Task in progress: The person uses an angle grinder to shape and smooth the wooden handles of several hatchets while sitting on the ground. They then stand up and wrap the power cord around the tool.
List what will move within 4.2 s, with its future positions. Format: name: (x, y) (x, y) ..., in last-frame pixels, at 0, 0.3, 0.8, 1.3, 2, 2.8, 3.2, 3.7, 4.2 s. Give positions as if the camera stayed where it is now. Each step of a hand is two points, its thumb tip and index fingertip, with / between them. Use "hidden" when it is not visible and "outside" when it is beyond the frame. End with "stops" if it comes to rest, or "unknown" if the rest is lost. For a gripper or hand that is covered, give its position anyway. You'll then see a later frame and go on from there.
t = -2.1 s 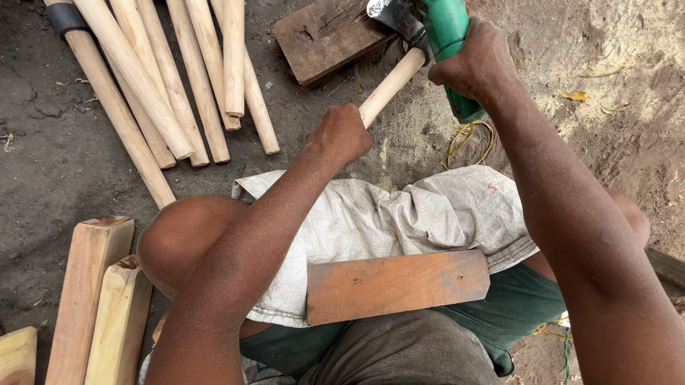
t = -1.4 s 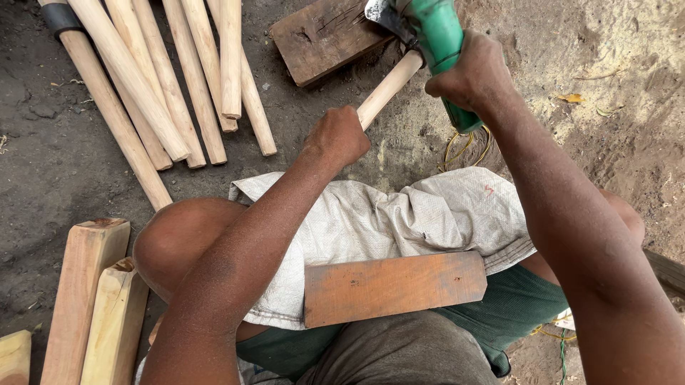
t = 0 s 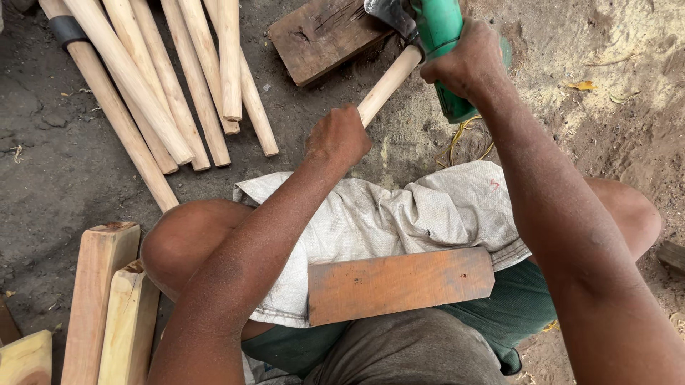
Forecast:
green angle grinder: (442, 32) (438, 28) (440, 7) (433, 6) (428, 8) (422, 18) outside (580, 29) (489, 47)
hatchet with wooden handle: (385, 88) (384, 88) (384, 87) (382, 87) (382, 92) (380, 86) (384, 85) (305, 35) (236, 38)
left hand: (362, 140)/(347, 120) (361, 143)/(345, 121) (361, 142)/(348, 124) (359, 143)/(348, 127) (360, 144)/(347, 127) (360, 138)/(347, 125) (357, 138)/(346, 122) (307, 77)/(297, 79) (252, 98)/(212, 71)
right hand: (433, 76)/(456, 44) (431, 76)/(452, 44) (433, 63)/(451, 33) (428, 62)/(446, 41) (425, 66)/(443, 36) (427, 71)/(444, 44) (445, 52)/(463, 25) (542, 98)/(559, 67) (472, 114)/(488, 77)

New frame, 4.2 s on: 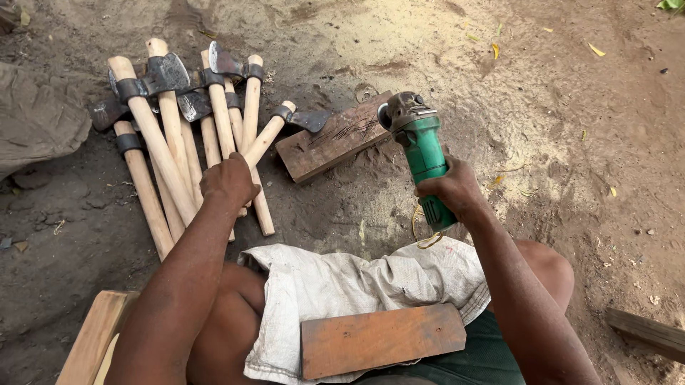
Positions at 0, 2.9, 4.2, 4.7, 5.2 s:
green angle grinder: (424, 155) (356, 138) (358, 140) (359, 143) (375, 129)
right hand: (421, 195)/(428, 174) (369, 173)/(367, 133) (368, 174)/(371, 134) (370, 175)/(370, 137) (378, 160)/(385, 129)

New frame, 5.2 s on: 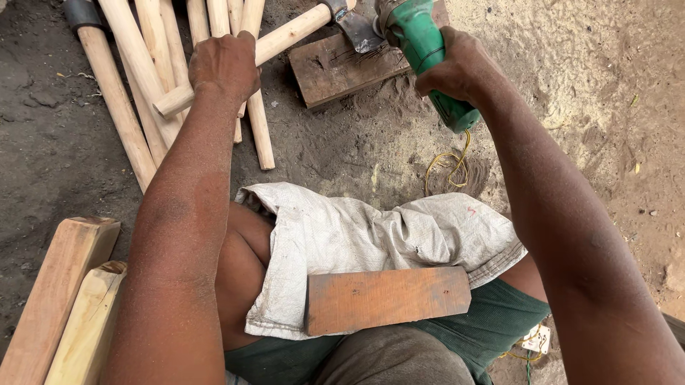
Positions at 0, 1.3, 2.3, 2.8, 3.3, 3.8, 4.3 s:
green angle grinder: (426, 48) (426, 56) (414, 73) (396, 57) (404, 46) (402, 52) (394, 53)
right hand: (422, 91)/(437, 50) (428, 97)/(438, 53) (421, 115)/(431, 75) (406, 104)/(409, 68) (405, 97)/(415, 58) (404, 97)/(413, 59) (403, 94)/(409, 58)

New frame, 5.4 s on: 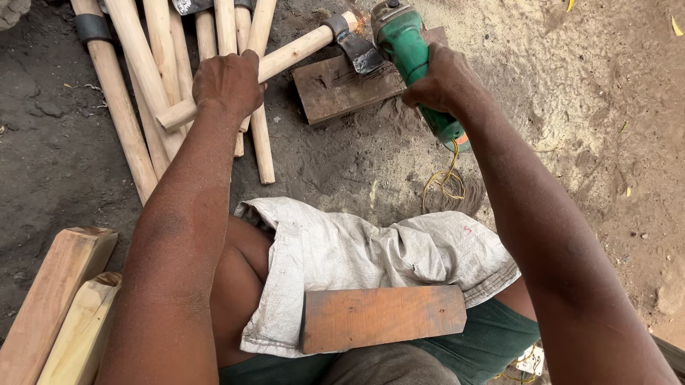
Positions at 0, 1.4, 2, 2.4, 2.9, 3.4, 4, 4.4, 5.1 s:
green angle grinder: (412, 62) (420, 67) (426, 76) (422, 83) (422, 82) (417, 87) (415, 87) (406, 91) (411, 92)
right hand: (413, 104)/(430, 69) (420, 109)/(432, 77) (426, 120)/(438, 87) (423, 125)/(437, 90) (421, 128)/(436, 93) (417, 134)/(433, 95) (412, 133)/(428, 97) stops

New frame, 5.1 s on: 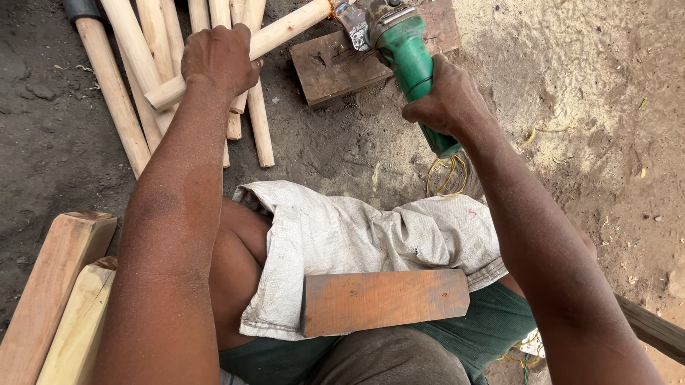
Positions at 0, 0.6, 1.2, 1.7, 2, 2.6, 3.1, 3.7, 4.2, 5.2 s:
green angle grinder: (414, 68) (423, 65) (428, 56) (430, 58) (413, 73) (411, 71) (422, 72) (425, 73) (428, 67) (434, 70)
right hand: (413, 117)/(430, 77) (420, 113)/(439, 71) (423, 103)/(442, 64) (428, 101)/(446, 68) (416, 116)/(432, 74) (415, 117)/(431, 73) (421, 116)/(438, 72) (425, 112)/(444, 71) (425, 107)/(446, 71) (423, 111)/(442, 76)

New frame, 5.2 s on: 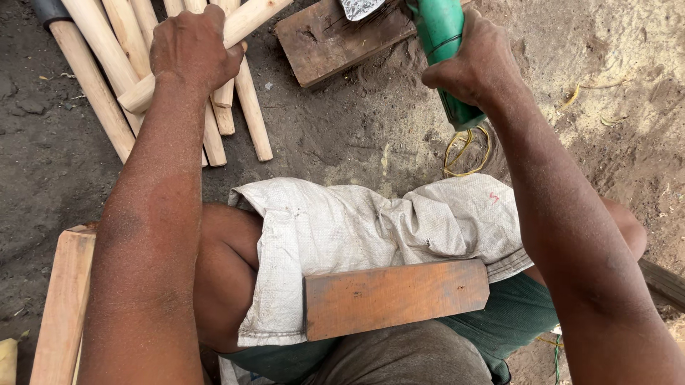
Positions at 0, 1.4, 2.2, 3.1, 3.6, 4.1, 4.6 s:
green angle grinder: (442, 32) (420, 55) (451, 29) (493, 79) (435, 72) (450, 66) (436, 75)
hatchet with wooden handle: (240, 24) (235, 26) (241, 30) (361, 129) stops
left hand: (239, 49)/(209, 29) (239, 49)/(215, 20) (241, 54)/(213, 36) (339, 169)/(319, 151) (347, 168)/(321, 155) (336, 160)/(320, 152) (336, 160)/(318, 153)
right hand: (431, 84)/(454, 39) (424, 102)/(441, 47) (443, 77)/(466, 29) (476, 124)/(490, 94) (429, 118)/(445, 83) (433, 116)/(452, 86) (429, 125)/(447, 90)

